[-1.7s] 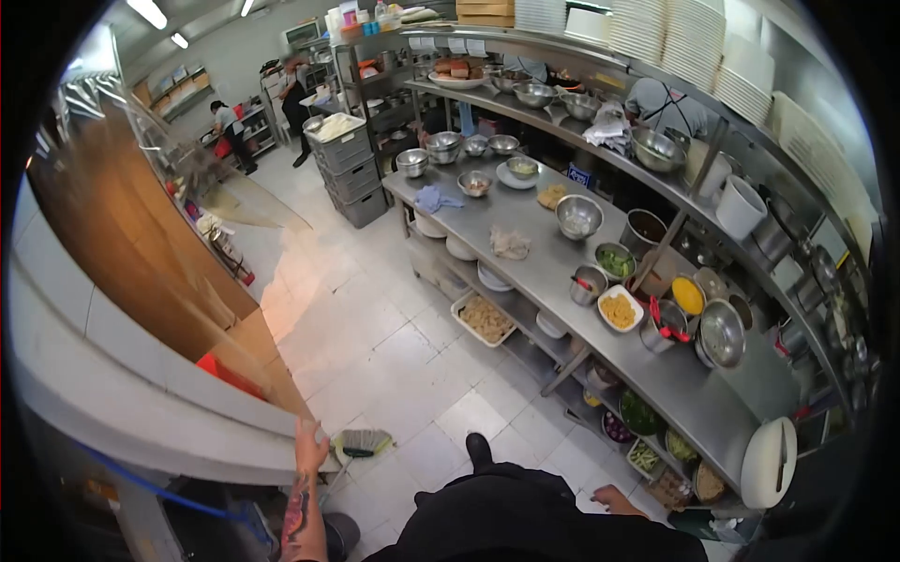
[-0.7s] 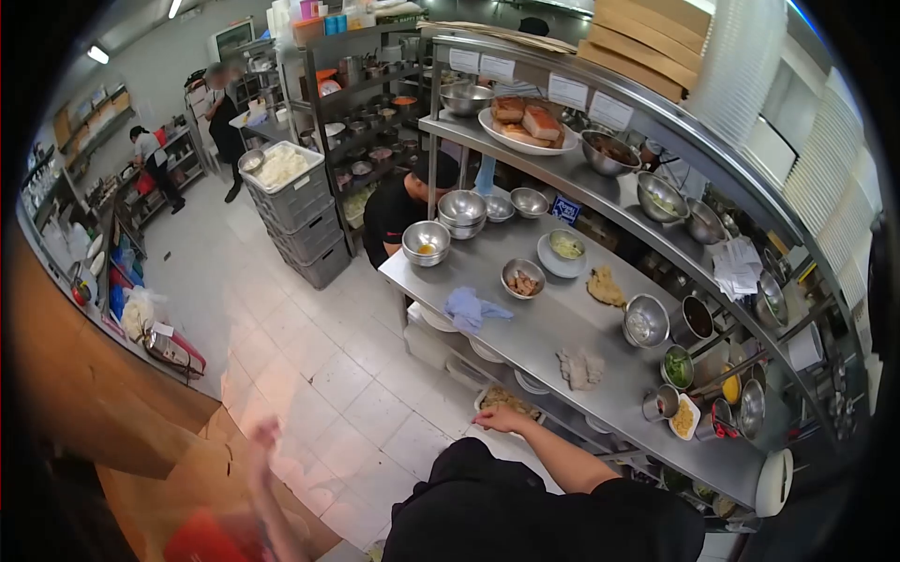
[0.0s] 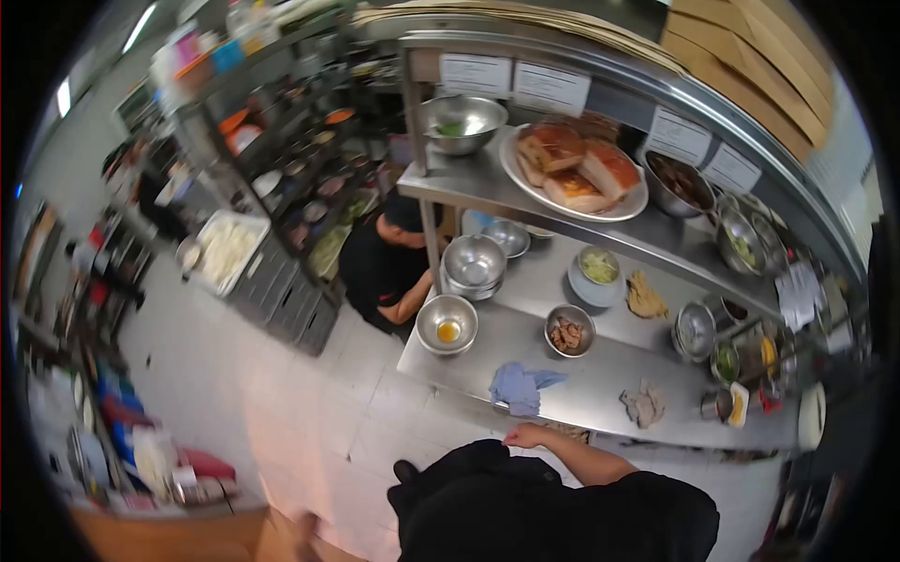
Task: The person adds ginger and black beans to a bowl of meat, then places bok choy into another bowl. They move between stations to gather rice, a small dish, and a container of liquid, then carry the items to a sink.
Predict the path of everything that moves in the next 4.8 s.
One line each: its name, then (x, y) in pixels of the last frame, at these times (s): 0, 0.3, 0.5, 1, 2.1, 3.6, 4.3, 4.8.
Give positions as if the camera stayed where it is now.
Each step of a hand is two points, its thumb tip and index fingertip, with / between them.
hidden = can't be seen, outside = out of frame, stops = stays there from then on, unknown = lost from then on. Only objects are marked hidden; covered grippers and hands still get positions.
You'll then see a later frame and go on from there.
small steel bowl of meat: (570, 332) (570, 332) (570, 332) (570, 332) (570, 332) (569, 340) (408, 358) (323, 186)
left hand: (305, 510)/(307, 508) (336, 497)/(335, 499) (291, 429)/(292, 432) (308, 419)/(302, 424) (253, 380)/(252, 381) (249, 386)/(248, 387) (287, 301)/(291, 301) (318, 162)/(320, 163)
right hand: (503, 443)/(504, 442) (516, 416)/(515, 420) (512, 393)/(515, 390) (512, 390)/(522, 383) (509, 336)/(513, 341) (574, 359)/(573, 365) (414, 374)/(426, 375) (330, 189)/(329, 193)

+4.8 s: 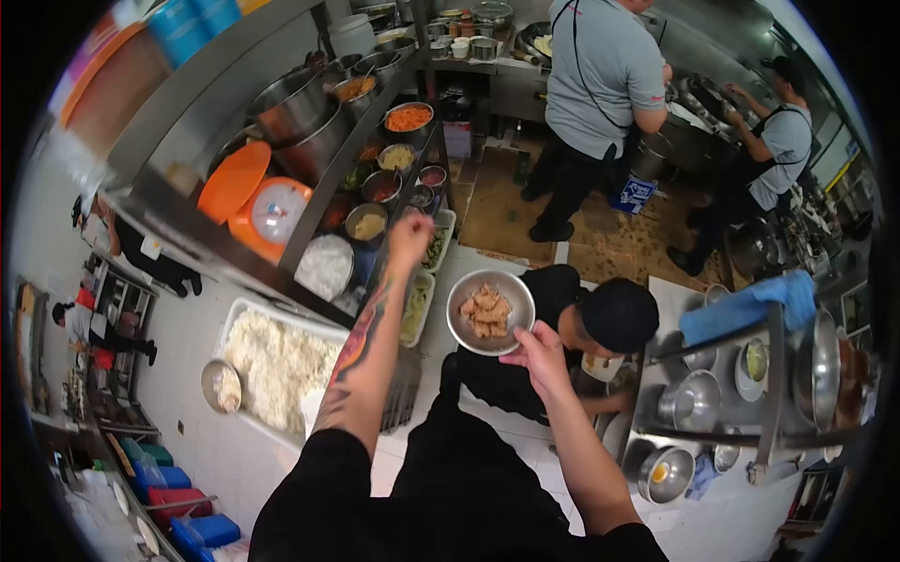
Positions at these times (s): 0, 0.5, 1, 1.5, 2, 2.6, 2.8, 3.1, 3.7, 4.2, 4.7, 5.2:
small steel bowl of meat: (491, 312) (462, 188) (444, 164) (444, 151) (435, 133) (426, 126) (423, 126) (422, 121) (423, 98) (421, 81) (432, 80) (423, 92)
pinch of shredded ginger: hidden hidden (401, 128) (444, 143) (437, 135) (427, 130) (427, 132) (427, 128) (429, 109) (426, 90) (439, 90) (431, 104)
metal spoon: hidden (388, 66) (388, 66) (388, 66) (388, 66) (388, 66) (388, 66) (385, 64) (389, 66) (411, 52) (446, 61) (398, 44)
left hand: (429, 227)/(429, 227) (403, 157)/(389, 157) (399, 145)/(394, 149) (438, 156)/(432, 152) (418, 154)/(420, 160) (412, 149)/(413, 159) (410, 150)/(410, 158) (408, 143)/(408, 155) (407, 119)/(410, 131) (406, 97)/(411, 112) (412, 96)/(419, 104) (409, 109)/(410, 120)
right hand: (520, 329)/(518, 335) (483, 204)/(488, 210) (460, 177)/(464, 183) (458, 166)/(462, 170) (461, 136)/(466, 139) (396, 58)/(394, 53) (391, 48)/(390, 46) (390, 53)/(389, 54) (398, 52)/(403, 58) (424, 45)/(426, 51) (468, 54)/(468, 54) (398, 38)/(402, 38)

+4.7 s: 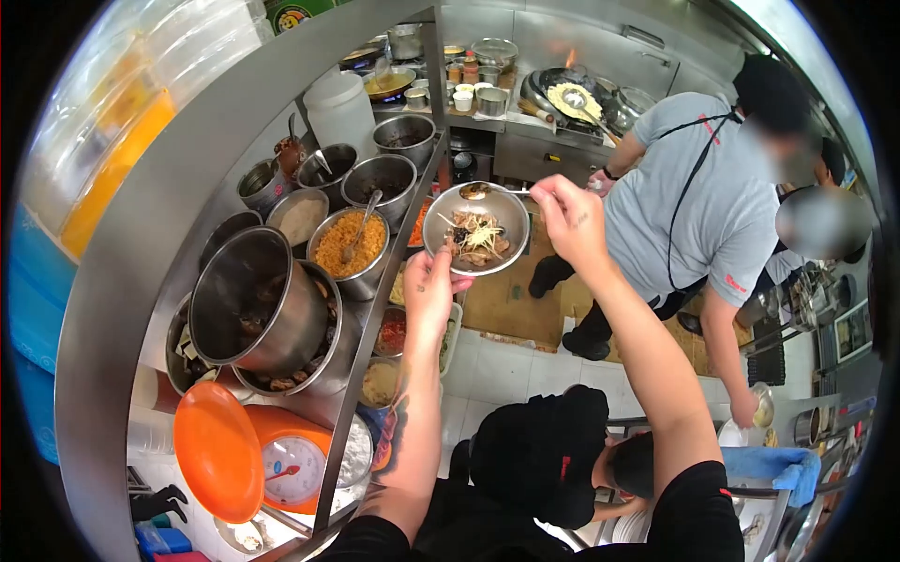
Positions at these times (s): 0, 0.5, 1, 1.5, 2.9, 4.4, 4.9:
small steel bowl of meat: (477, 229) (467, 248) (473, 248) (472, 229) (514, 321) (755, 515) (755, 515)
pinch of shredded ginger: (481, 235) (472, 254) (474, 255) (474, 234) (524, 323) (753, 517) (753, 517)
metal spoon: (495, 190) (409, 130) (404, 141) (451, 142) hidden hidden hidden
left hand: (443, 247)/(452, 258) (438, 264)/(440, 281) (444, 260)/(442, 283) (440, 244)/(443, 264) (483, 342)/(482, 352) outside outside
right hand: (538, 194)/(537, 194) (413, 125)/(418, 124) (421, 126)/(430, 133) (488, 138)/(488, 146) (577, 354)/(585, 343) (744, 510)/(753, 506) (717, 518)/(721, 513)

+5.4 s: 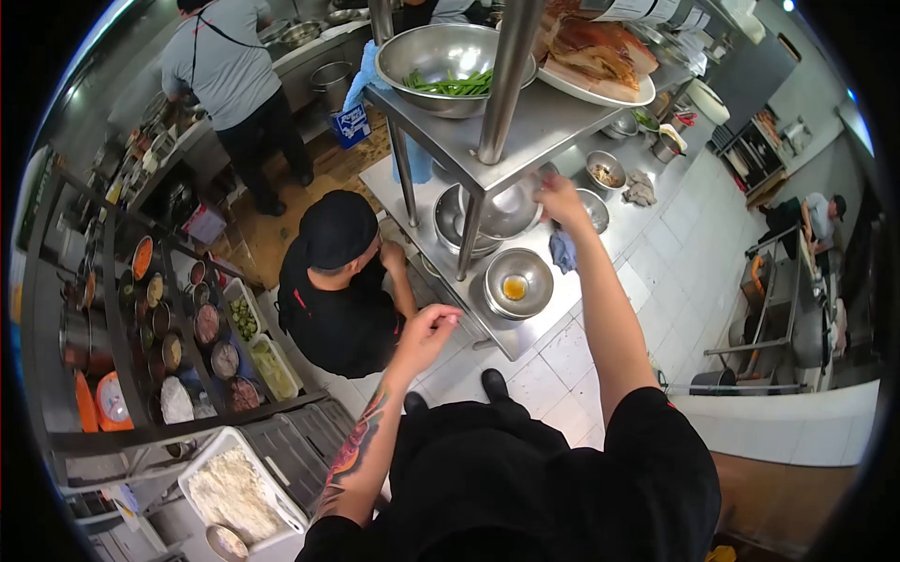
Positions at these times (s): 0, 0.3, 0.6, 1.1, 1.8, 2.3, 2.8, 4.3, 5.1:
blue cloth: (562, 250) (562, 250) (562, 250) (562, 250) (562, 250) (562, 250) (562, 250) (599, 280) (622, 307)
steel mixing bowl: (503, 201) (530, 281) (511, 319) (490, 331) (477, 354) (340, 458) (257, 511) stops
steel mixing bowl: (461, 222) (461, 222) (461, 217) (470, 200) (512, 285) (442, 352) (365, 398) (554, 349) (565, 299)
left hand: (455, 319)/(458, 313) (510, 305)/(504, 301) (497, 346)/(491, 348) (481, 360)/(477, 367) (468, 381)/(465, 386) (354, 488)/(357, 491) (262, 527)/(271, 534) (574, 370)/(551, 351) (562, 345)/(574, 302)
right hand: (534, 193)/(539, 191) (564, 265)/(568, 260) (495, 194)/(499, 184) (504, 183)/(508, 185) (550, 268)/(559, 270) (472, 352)/(480, 351) (379, 406)/(387, 408) (603, 298)/(600, 284) (628, 324)/(621, 324)

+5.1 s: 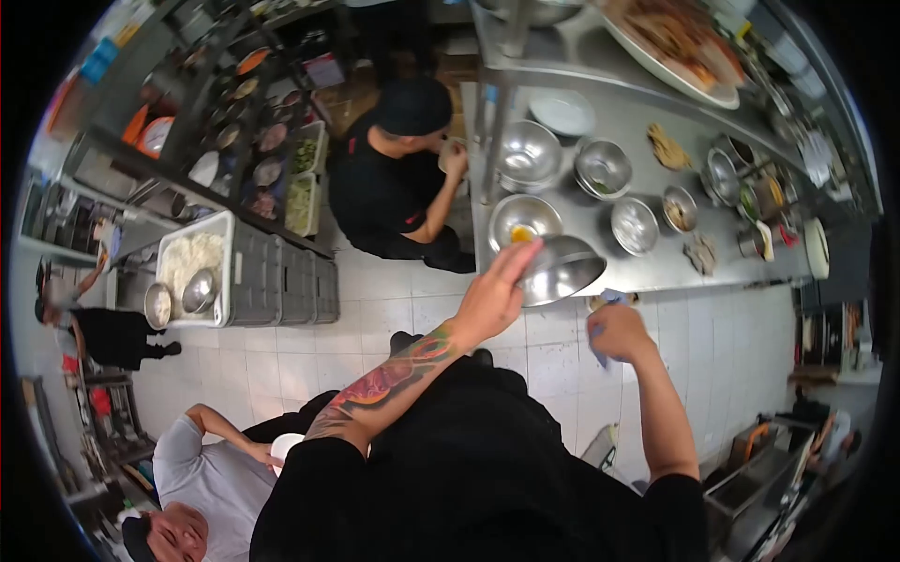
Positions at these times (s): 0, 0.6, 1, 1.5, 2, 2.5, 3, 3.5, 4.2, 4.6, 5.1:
blue cloth: (606, 320) (570, 223) stops
steel mixing bowl: (557, 270) (369, 213) (294, 167) (293, 165) (293, 144) (283, 104) (275, 79) (277, 70) (277, 84) stops
handful of bok choy: hidden hidden hidden hidden (226, 87) (224, 86) (227, 70) (274, 73) (274, 87) stops
few bok choy leaves: hidden hidden hidden hidden hidden hidden hidden hidden (224, 77) (222, 80) (245, 61)
left hand: (515, 291)/(547, 249) (330, 205)/(349, 186) (241, 91)/(240, 90) (224, 77)/(218, 78) (231, 91)/(229, 85) (224, 82)/(223, 80) (225, 61)/(226, 58) (251, 51)/(254, 52) (230, 77)/(224, 79) (218, 72)/(218, 75) (241, 61)/(247, 61)
right hand: (601, 341)/(595, 336) (396, 236)/(410, 218) (309, 171)/(315, 158) (298, 153)/(305, 152) (298, 136)/(303, 134) (290, 104)/(295, 101) (281, 83)/(287, 80) (283, 75)/(288, 74) (284, 88)/(288, 85) stops

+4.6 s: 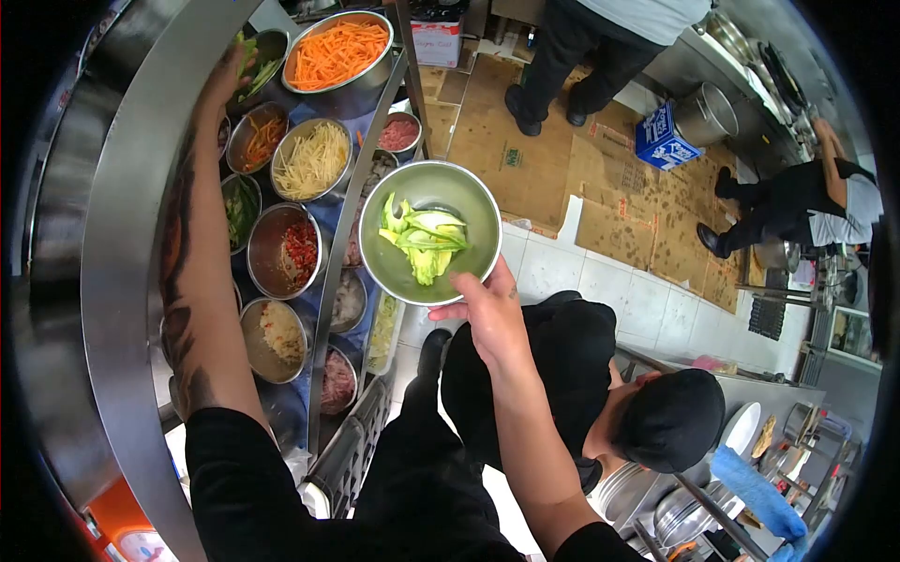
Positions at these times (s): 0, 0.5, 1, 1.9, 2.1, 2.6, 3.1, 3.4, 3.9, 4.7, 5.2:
steel mixing bowl: (430, 233) (464, 322) outside hidden hidden hidden outside outside (476, 522) outside outside
handful of bok choy: (422, 240) (454, 334) outside hidden hidden hidden outside outside (474, 521) outside outside
few bok choy leaves: (249, 63) (328, 144) outside hidden hidden hidden outside outside (489, 516) outside outside
single bok choy piece: hidden hidden hidden hidden hidden hidden outside outside (293, 154) hidden hidden
left hand: (241, 44)/(241, 45) (309, 129)/(333, 118) outside outside outside unknown
right hand: (457, 273)/(460, 241) (491, 364)/(492, 322) outside unknown

